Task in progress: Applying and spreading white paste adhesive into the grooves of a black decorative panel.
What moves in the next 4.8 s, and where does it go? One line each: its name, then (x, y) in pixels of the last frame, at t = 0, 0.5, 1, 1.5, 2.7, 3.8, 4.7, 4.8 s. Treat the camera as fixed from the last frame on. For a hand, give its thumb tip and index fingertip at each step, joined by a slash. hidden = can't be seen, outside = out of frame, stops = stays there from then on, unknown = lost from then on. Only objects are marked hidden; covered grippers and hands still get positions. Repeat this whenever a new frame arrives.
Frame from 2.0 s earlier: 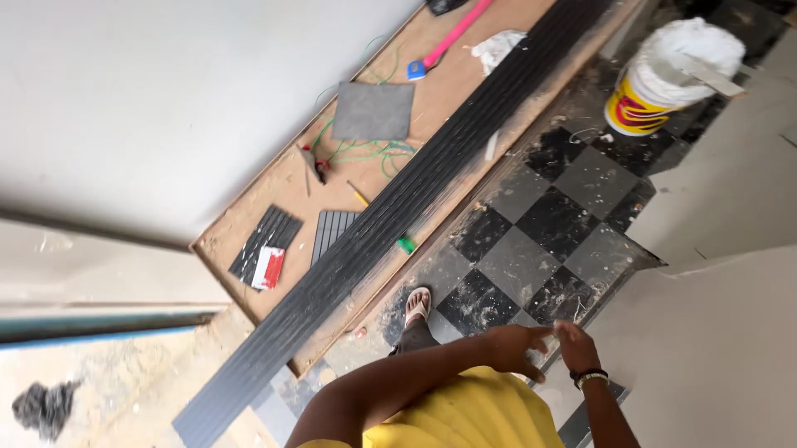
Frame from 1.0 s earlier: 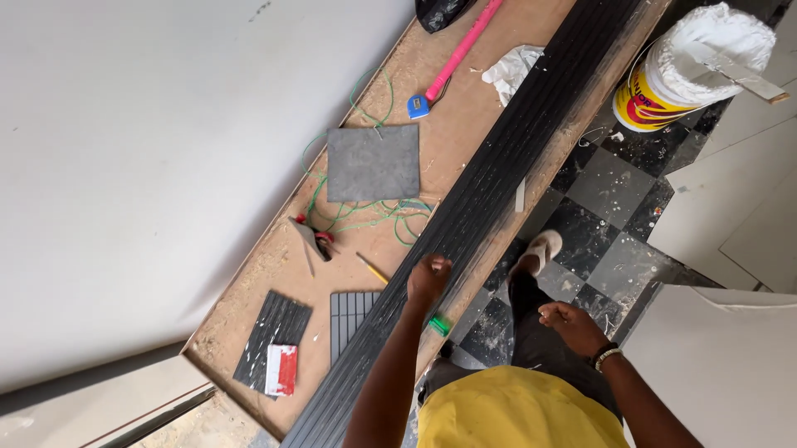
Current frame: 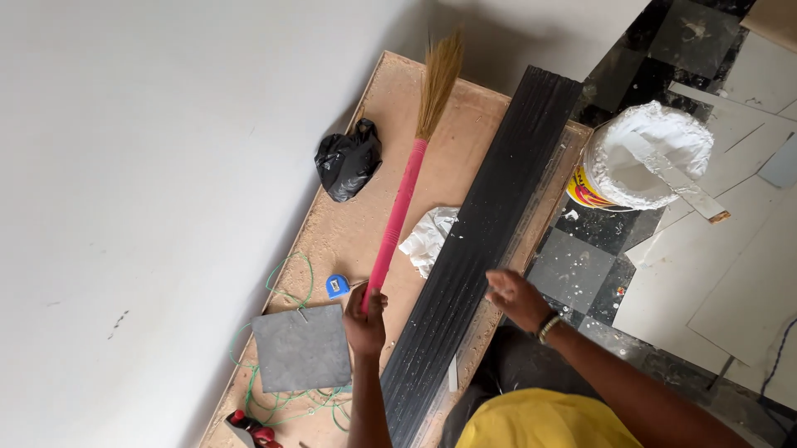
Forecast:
grass broom with pink handle: (412, 171) (505, 201) (478, 201) (547, 192) (511, 93) (468, 150) (406, 246) (388, 276)
left hand: (374, 290)/(375, 284) (454, 393)/(435, 369) (588, 114)/(560, 153) outside/(791, 63) (665, 95)/(550, 91) (630, 149)/(519, 188) (481, 420)/outside (471, 437)/outside
right hand: (490, 295)/(491, 275) (496, 178)/(514, 151) (477, 221)/(474, 200) (513, 227)/(506, 216) (546, 89)/(525, 87) (523, 209)/(491, 224) (407, 364)/(419, 365) (389, 378)/(373, 387)

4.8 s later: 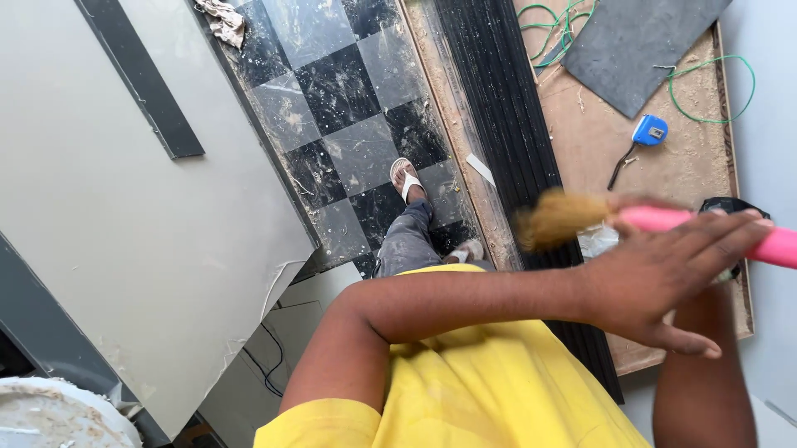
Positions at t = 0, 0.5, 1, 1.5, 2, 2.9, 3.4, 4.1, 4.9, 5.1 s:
grass broom with pink handle: (654, 220) (655, 214) (615, 48) outside outside outside outside outside outside outside
left hand: (725, 360)/(761, 221) (764, 352)/outside (640, 244)/(720, 131) (607, 68)/outside outside outside outside unknown
right hand: (696, 229)/(672, 182) (599, 154)/(617, 133) (558, 35)/(578, 2) outside outside outside outside outside outside outside

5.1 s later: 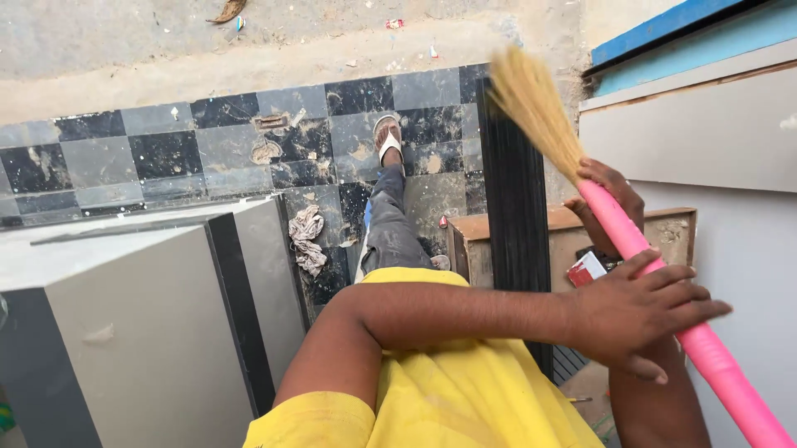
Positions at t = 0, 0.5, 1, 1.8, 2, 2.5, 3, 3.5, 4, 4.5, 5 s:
grass broom with pink handle: (616, 224) (705, 26) (630, 131) (563, 231) (535, 353) (498, 264) (464, 388) outside (496, 437) outside outside
left hand: (656, 378)/(728, 306) (721, 36)/(711, 16) (746, 54)/(747, 41) (575, 161)/(668, 174) (533, 142)/(561, 143) (441, 53)/(442, 44) (444, 86)/(447, 75) (433, 165)/(436, 153) (418, 211)/(420, 197) (483, 315)/(484, 299) (461, 337)/(463, 318)
right hand: (567, 195)/(582, 168) (572, 70)/(561, 61) (573, 151)/(589, 157) (607, 164)/(614, 136) (542, 333)/(548, 345) (512, 203)/(512, 204) (506, 355)/(503, 361) outside (517, 379)/(516, 369) outside outside

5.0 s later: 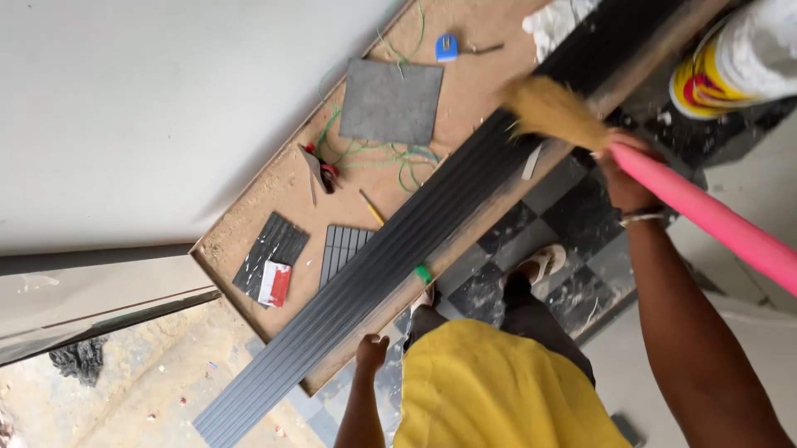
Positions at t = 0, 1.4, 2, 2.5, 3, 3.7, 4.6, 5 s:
grass broom with pink handle: (654, 177) outside outside outside stops
flat wooden paste stick: hidden hidden hidden outside outside outside outside (796, 38)
left hand: (390, 329)/(379, 328) (522, 115)/(509, 122) outside outside unknown
right hand: (596, 150)/(608, 138) outside outside outside outside outside outside outside

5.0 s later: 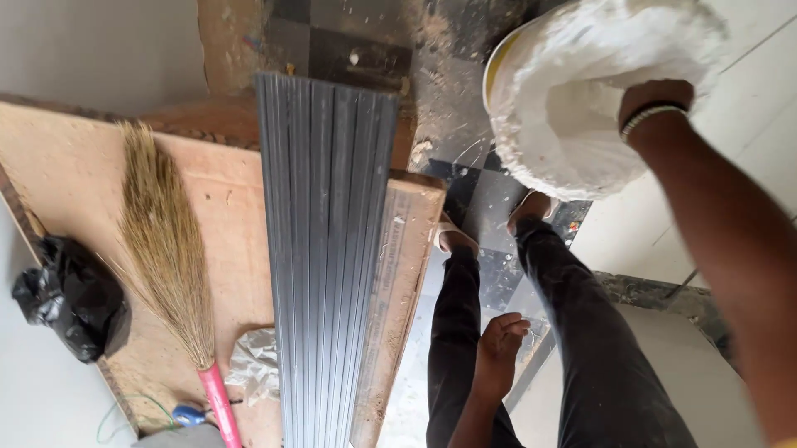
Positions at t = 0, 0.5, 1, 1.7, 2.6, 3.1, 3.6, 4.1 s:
flat wooden paste stick: (606, 102) (628, 150) (601, 172) (637, 183) (657, 169) (683, 171) (605, 190) (423, 207)
left hand: (521, 330)/(521, 319) (579, 342)/(585, 333) (580, 293)/(574, 269) (593, 254)/(585, 250) (580, 270)/(570, 242) (601, 290)/(602, 273) (596, 296)/(555, 276) (551, 302)/(514, 282)
right hand: (636, 115)/(642, 112) (656, 206)/(684, 172) (579, 257)/(572, 237) (639, 236)/(597, 219) (651, 255)/(582, 210) (676, 257)/(606, 208) (625, 285)/(564, 243) (492, 256)/(479, 238)

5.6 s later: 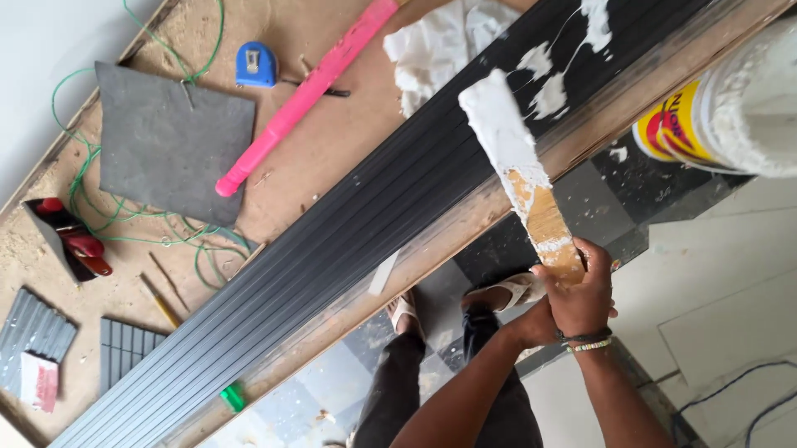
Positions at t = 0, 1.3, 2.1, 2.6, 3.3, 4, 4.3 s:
flat wooden paste stick: (523, 178) (571, 284) (747, 125) outside outside outside outside
left hand: (592, 337)/(600, 297) (621, 395)/(602, 355) (647, 261)/(630, 253) (714, 255)/(693, 244) (763, 286)/(736, 260) (751, 242)/(746, 219) (777, 248)/(756, 219)
right hand: (535, 269)/(573, 240) (649, 342)/(636, 351) (762, 122)/(778, 121) outside (767, 253)/(749, 236) outside/(757, 188) outside/(782, 175)

